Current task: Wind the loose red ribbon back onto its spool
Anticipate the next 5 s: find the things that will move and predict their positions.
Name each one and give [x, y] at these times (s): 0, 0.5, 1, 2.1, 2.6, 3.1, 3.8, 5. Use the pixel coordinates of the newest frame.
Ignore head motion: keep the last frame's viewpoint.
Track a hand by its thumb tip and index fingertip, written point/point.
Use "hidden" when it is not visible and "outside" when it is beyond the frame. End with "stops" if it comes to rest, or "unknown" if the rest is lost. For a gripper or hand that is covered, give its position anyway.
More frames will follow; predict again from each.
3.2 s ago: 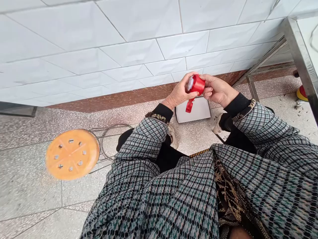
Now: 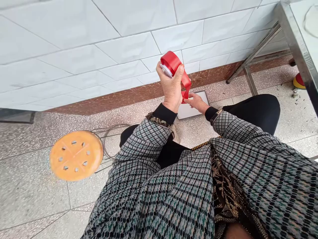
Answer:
red ribbon spool: [170, 64] [160, 66] [171, 79] [180, 78] [183, 78] [171, 88] [170, 85] [190, 56]
left hand: [180, 65]/[165, 59] [171, 63]/[160, 65] [180, 77]/[168, 79] [187, 80]/[175, 74] [189, 86]/[178, 72] [179, 93]/[168, 82] [179, 92]/[167, 78] [191, 72]/[189, 76]
right hand: [183, 101]/[184, 98] [191, 98]/[188, 95] [187, 93]/[187, 86] [189, 81]/[190, 85] [195, 77]/[195, 83] [198, 103]/[200, 102] [192, 84]/[191, 88] [186, 49]/[194, 57]

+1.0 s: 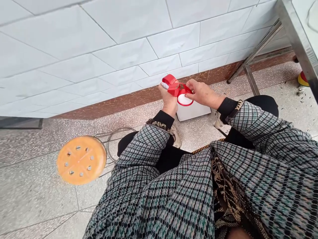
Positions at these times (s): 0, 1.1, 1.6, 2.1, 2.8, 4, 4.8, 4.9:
red ribbon spool: [170, 83] [178, 81] [181, 81] [170, 92] [169, 89] [188, 60] [188, 72] [188, 74]
left hand: [179, 81]/[167, 83] [186, 83]/[173, 78] [188, 89]/[176, 76] [178, 97]/[167, 86] [178, 95]/[165, 82] [189, 75]/[188, 79] [190, 84]/[182, 64] [189, 84]/[182, 63]
right hand: [187, 97]/[186, 89] [188, 84]/[189, 89] [194, 80]/[195, 85] [199, 104]/[200, 103] [192, 85]/[192, 90] [184, 52]/[192, 60] [188, 63]/[192, 65] [189, 65]/[192, 67]

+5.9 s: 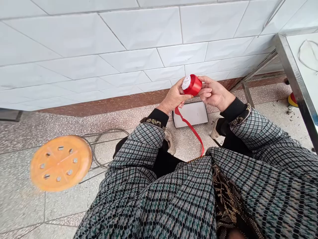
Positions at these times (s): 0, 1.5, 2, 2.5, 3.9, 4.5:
red ribbon spool: [192, 85] [189, 83] [196, 84] [193, 90] [193, 87] [199, 85]
left hand: [195, 98]/[191, 81] [196, 88]/[191, 88] [198, 95]/[194, 96] [197, 101]/[193, 82] [198, 95]/[194, 93] [198, 96]/[195, 99]
right hand: [192, 74]/[196, 80] [185, 76]/[193, 86] [197, 73]/[200, 77] [193, 80]/[197, 84] [189, 81]/[194, 86] [199, 75]/[203, 80]

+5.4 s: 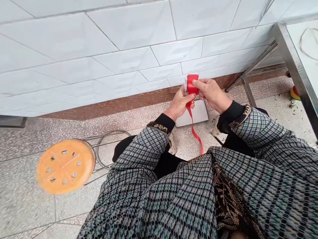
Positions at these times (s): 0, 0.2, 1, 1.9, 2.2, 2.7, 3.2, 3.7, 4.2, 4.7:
left hand: [197, 93]/[193, 86] [199, 95]/[193, 81] [196, 95]/[194, 86] [198, 93]/[193, 90] [197, 93]/[193, 90] [198, 95]/[193, 89] [197, 95]/[192, 94] [197, 92]/[192, 95] [198, 95]/[193, 90] [198, 97]/[192, 88]

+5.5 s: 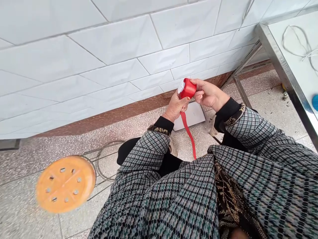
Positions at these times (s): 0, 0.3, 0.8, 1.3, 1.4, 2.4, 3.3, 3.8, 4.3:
red ribbon spool: [187, 89] [182, 89] [175, 93] [180, 95] [179, 95] [179, 96] [180, 94] [183, 93] [182, 91]
left hand: [192, 96]/[186, 93] [188, 95]/[182, 96] [183, 99]/[175, 98] [187, 105]/[177, 97] [187, 104]/[177, 97] [185, 107]/[178, 93] [186, 101]/[179, 97] [187, 101]/[180, 99] [182, 98]/[180, 100]
right hand: [185, 78]/[189, 83] [177, 79]/[182, 86] [171, 84]/[179, 91] [178, 84]/[181, 88] [178, 84]/[180, 88] [177, 86]/[180, 88] [177, 86]/[182, 90] [181, 86]/[182, 86] [182, 84]/[183, 84]

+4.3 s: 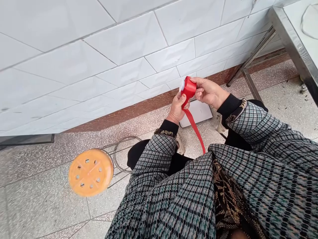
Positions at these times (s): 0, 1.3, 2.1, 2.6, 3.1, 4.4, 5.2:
red ribbon spool: [188, 87] [188, 91] [193, 81] [190, 87] [188, 87] [189, 88] [196, 78]
left hand: [187, 94]/[186, 96] [190, 102]/[186, 81] [192, 94]/[188, 98] [190, 96]/[186, 84] [187, 95]/[188, 83] [190, 101]/[186, 78] [195, 91]/[191, 97]
right hand: [187, 79]/[189, 79] [189, 83]/[188, 82] [190, 70]/[195, 76] [190, 78]/[192, 79] [188, 77]/[191, 80] [189, 76]/[194, 81] [196, 68]/[199, 76]

